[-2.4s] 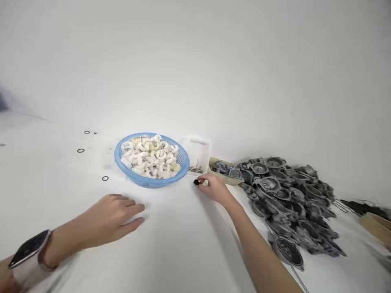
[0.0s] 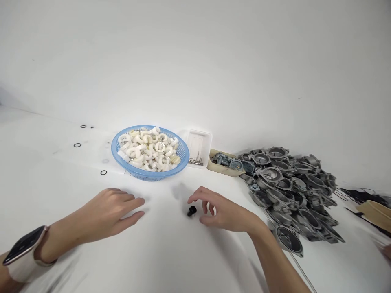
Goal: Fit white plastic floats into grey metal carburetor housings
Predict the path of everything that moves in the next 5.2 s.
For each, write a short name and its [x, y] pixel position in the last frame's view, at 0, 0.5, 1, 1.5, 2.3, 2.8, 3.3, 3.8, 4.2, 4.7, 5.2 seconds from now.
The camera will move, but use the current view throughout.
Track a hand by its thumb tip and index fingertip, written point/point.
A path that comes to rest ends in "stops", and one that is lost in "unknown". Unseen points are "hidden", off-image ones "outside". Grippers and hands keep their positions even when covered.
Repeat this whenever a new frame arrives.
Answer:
small black plastic fitting: [192, 211] [198, 193] [209, 178] [183, 209] [183, 209] [183, 209] [183, 210] [209, 182] [211, 183] [209, 182] [212, 180]
right hand: [206, 219]/[190, 206] [202, 196]/[193, 194] [216, 181]/[212, 173] [224, 170]/[218, 170] [203, 184]/[202, 190] [196, 190]/[194, 197] [195, 220]/[179, 210] [207, 184]/[207, 182] [213, 187]/[209, 179] [213, 179]/[210, 177] [213, 182]/[208, 178]

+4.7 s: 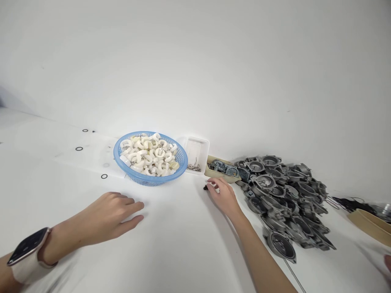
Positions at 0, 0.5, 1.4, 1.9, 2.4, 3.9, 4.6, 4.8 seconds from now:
small black plastic fitting: [206, 187] [208, 185] [194, 194] [194, 194] [194, 194] [195, 192] [200, 192] [199, 192]
grey metal carburetor housing: hidden hidden hidden hidden hidden [62, 171] [78, 168] [82, 167]
left hand: [139, 215]/[141, 212] [140, 215]/[141, 212] [140, 215]/[141, 212] [140, 215]/[141, 211] [140, 214]/[141, 210] [111, 200]/[102, 202] unknown
right hand: [210, 185]/[207, 183] [209, 188]/[205, 184] [231, 174]/[221, 176] [234, 174]/[226, 181] [220, 178]/[218, 186] [197, 192]/[198, 195] [203, 193]/[205, 196] [203, 193]/[206, 197]

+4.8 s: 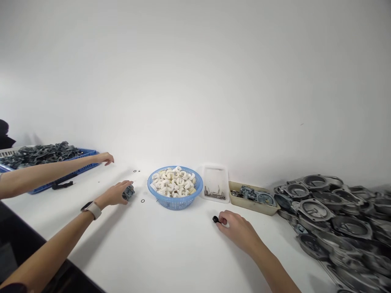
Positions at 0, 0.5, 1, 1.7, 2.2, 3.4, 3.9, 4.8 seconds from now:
grey metal carburetor housing: [128, 193] [130, 192] [165, 222] [162, 223] [160, 222] [162, 225] [160, 223] [155, 220]
white plastic float: hidden hidden hidden hidden [163, 218] [165, 226] [163, 225] [156, 219]
left hand: [131, 196]/[133, 185] [133, 195]/[133, 188] [166, 241]/[170, 216] [166, 247]/[173, 215] [166, 236]/[162, 218] [168, 244]/[173, 213] [166, 235]/[169, 216] [155, 225]/[159, 219]
right hand: [221, 221]/[225, 226] [223, 223]/[224, 227] [213, 202]/[213, 204] [187, 184]/[185, 185] [165, 208]/[166, 214] [214, 188]/[212, 189] unknown

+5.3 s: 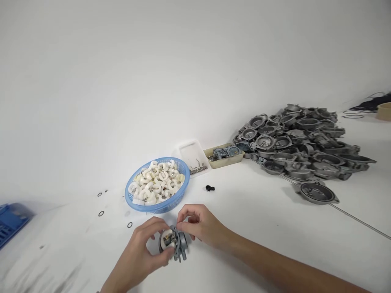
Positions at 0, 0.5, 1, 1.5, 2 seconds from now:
right hand: [176, 227]/[180, 226] [170, 228]/[172, 225] [174, 247]/[167, 228] [175, 248]/[172, 236] [176, 247]/[171, 233]

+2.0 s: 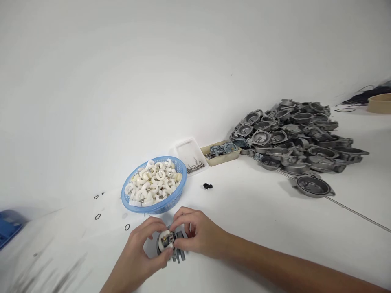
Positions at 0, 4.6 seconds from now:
left hand: [166, 248]/[169, 233] [162, 230]/[163, 235]
right hand: [174, 247]/[168, 233] [292, 121]/[285, 128]

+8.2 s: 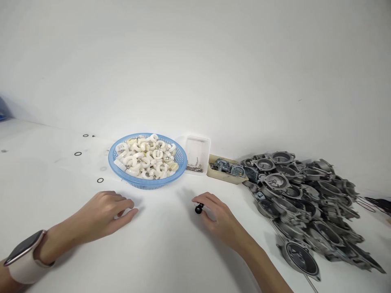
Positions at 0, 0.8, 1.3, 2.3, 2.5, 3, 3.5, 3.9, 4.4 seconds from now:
small black plastic fitting: [199, 208] [190, 212] [191, 212] [192, 211] [191, 211] [190, 208] [191, 207] [191, 202] [172, 189]
right hand: [207, 211]/[192, 203] [198, 209]/[190, 210] [197, 207]/[190, 210] [196, 211]/[190, 208] [194, 211]/[188, 211] [194, 212]/[191, 213] [197, 212]/[186, 206] [196, 202]/[192, 201] [173, 184]/[176, 191]

